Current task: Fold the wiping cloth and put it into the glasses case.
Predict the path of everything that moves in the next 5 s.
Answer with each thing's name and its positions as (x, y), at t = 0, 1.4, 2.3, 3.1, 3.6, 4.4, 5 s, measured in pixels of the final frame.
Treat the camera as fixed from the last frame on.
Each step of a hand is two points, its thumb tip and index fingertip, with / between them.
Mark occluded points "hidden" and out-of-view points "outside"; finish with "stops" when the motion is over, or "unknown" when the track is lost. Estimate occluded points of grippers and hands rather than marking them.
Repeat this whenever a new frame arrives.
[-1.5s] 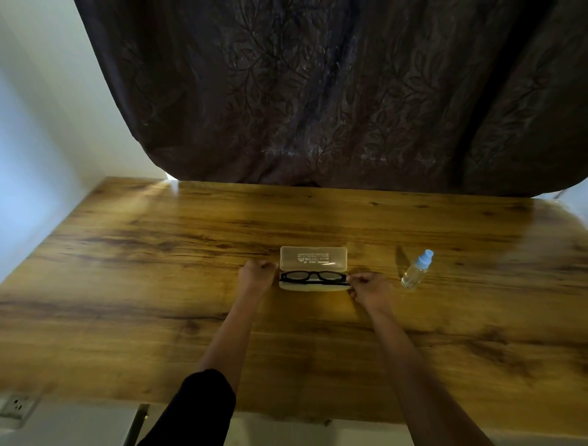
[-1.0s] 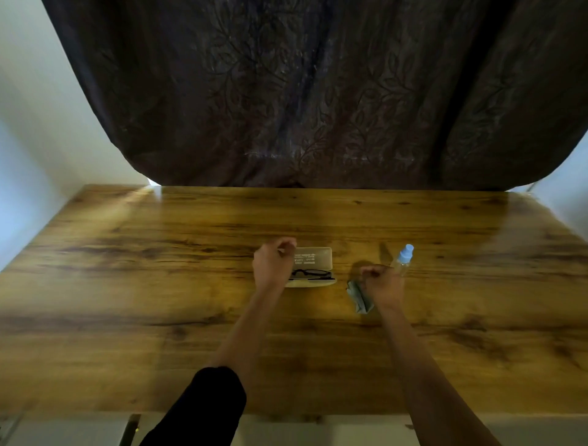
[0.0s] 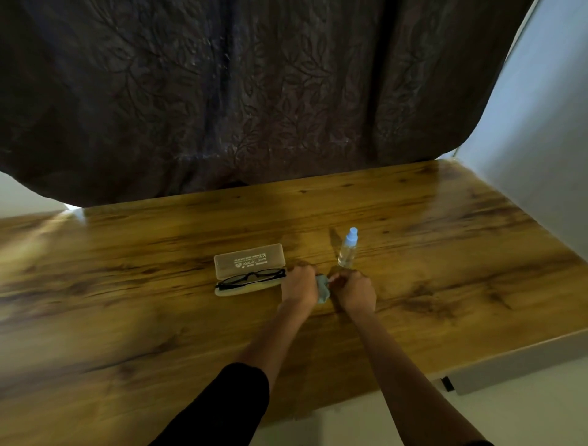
gray-green wiping cloth: (322, 289) (264, 216) (246, 206) (261, 216) (261, 216) (264, 215) (280, 206)
left hand: (318, 282)/(319, 272) (257, 201)/(266, 201) (228, 184)/(236, 188) (243, 193)/(246, 193) (247, 192)/(251, 193) (253, 192)/(256, 190) (260, 204)/(256, 206)
right hand: (334, 280)/(327, 280) (255, 185)/(246, 166) (250, 193)/(249, 193) (256, 197)/(252, 183) (257, 198)/(262, 182) (264, 192)/(264, 188) (276, 177)/(277, 175)

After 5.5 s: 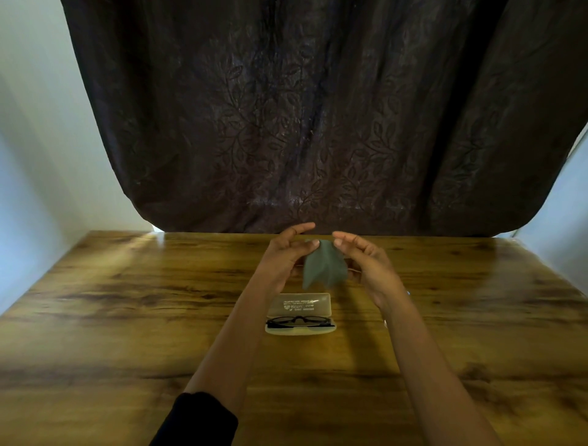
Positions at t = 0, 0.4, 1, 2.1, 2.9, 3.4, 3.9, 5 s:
gray-green wiping cloth: (324, 264) (327, 266) (325, 260) (329, 258) (332, 253) (328, 258) (323, 261) (330, 299)
left hand: (318, 239)/(317, 223) (321, 254)/(325, 260) (321, 253)/(323, 245) (315, 265)/(317, 243) (314, 247)/(322, 245) (323, 250)/(325, 248) (316, 252)/(308, 254) (271, 319)/(271, 314)
right hand: (333, 242)/(330, 235) (335, 244)/(334, 245) (339, 242)/(324, 258) (338, 258)/(336, 248) (347, 251)/(347, 247) (352, 237)/(340, 242) (330, 255)/(334, 254) (330, 292)/(336, 293)

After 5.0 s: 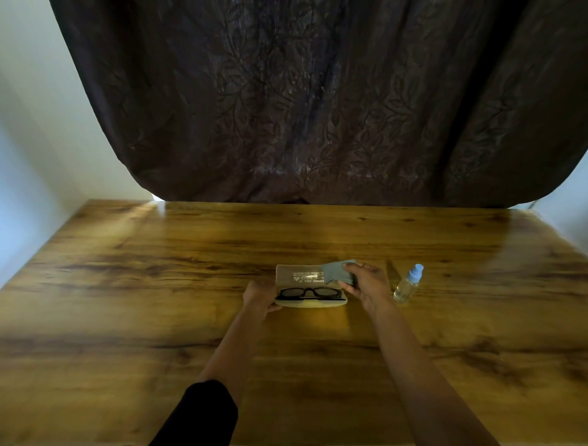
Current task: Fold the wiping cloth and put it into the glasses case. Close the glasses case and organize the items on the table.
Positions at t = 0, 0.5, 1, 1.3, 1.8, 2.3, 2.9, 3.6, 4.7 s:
gray-green wiping cloth: (340, 272) (318, 286) (319, 296) (322, 296) (323, 295) (332, 275) hidden hidden hidden
translucent plastic glasses case: (311, 286) (314, 289) (313, 288) (314, 288) (314, 286) (323, 266) (322, 277) (324, 273) (301, 303)
black-framed glasses: (310, 293) (311, 300) (307, 298) (308, 298) (309, 298) (318, 277) hidden hidden hidden
left hand: (278, 291)/(278, 286) (278, 295)/(280, 286) (277, 296)/(279, 286) (279, 296)/(281, 285) (280, 297)/(282, 284) (284, 263)/(291, 268) (287, 259)/(298, 264) (298, 272)/(291, 266) (272, 300)/(263, 294)
right hand: (340, 265)/(346, 266) (323, 278)/(327, 279) (329, 286)/(329, 284) (332, 291)/(339, 284) (351, 279)/(345, 272) (356, 270)/(354, 251) (361, 273)/(343, 262) (348, 270)/(347, 269) (327, 298)/(334, 297)

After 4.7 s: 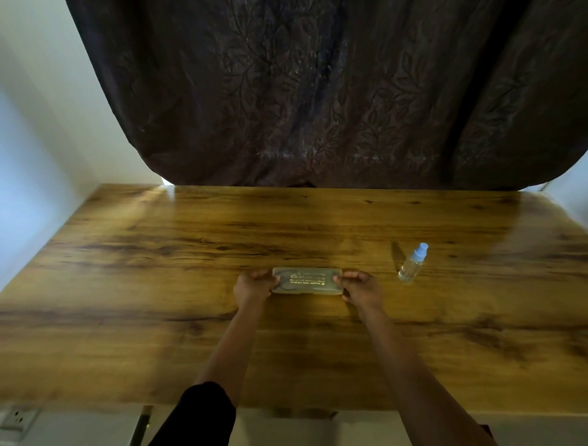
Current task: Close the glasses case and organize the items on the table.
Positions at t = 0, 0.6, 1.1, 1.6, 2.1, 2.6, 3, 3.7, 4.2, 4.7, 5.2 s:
small clear spray bottle with blue top: (413, 263) (413, 263) (413, 263) (413, 263) (412, 263) (372, 255) (354, 266) (356, 273) stops
left hand: (279, 278)/(270, 273) (275, 273)/(270, 274) (286, 245)/(286, 235) (363, 246)/(370, 234) (386, 276)/(405, 254) (350, 271)/(365, 249) (329, 282)/(347, 259) (312, 286)/(319, 250) (291, 292)/(293, 257) (293, 293)/(293, 258) (301, 278)/(290, 250)
right hand: (332, 277)/(340, 276) (332, 278)/(337, 276) (355, 256)/(354, 246) (426, 255)/(436, 238) (413, 271)/(424, 254) (375, 264)/(377, 247) (358, 275)/(359, 255) (357, 281)/(364, 260) (356, 287)/(361, 268) (354, 286)/(361, 268) (361, 284)/(365, 265)

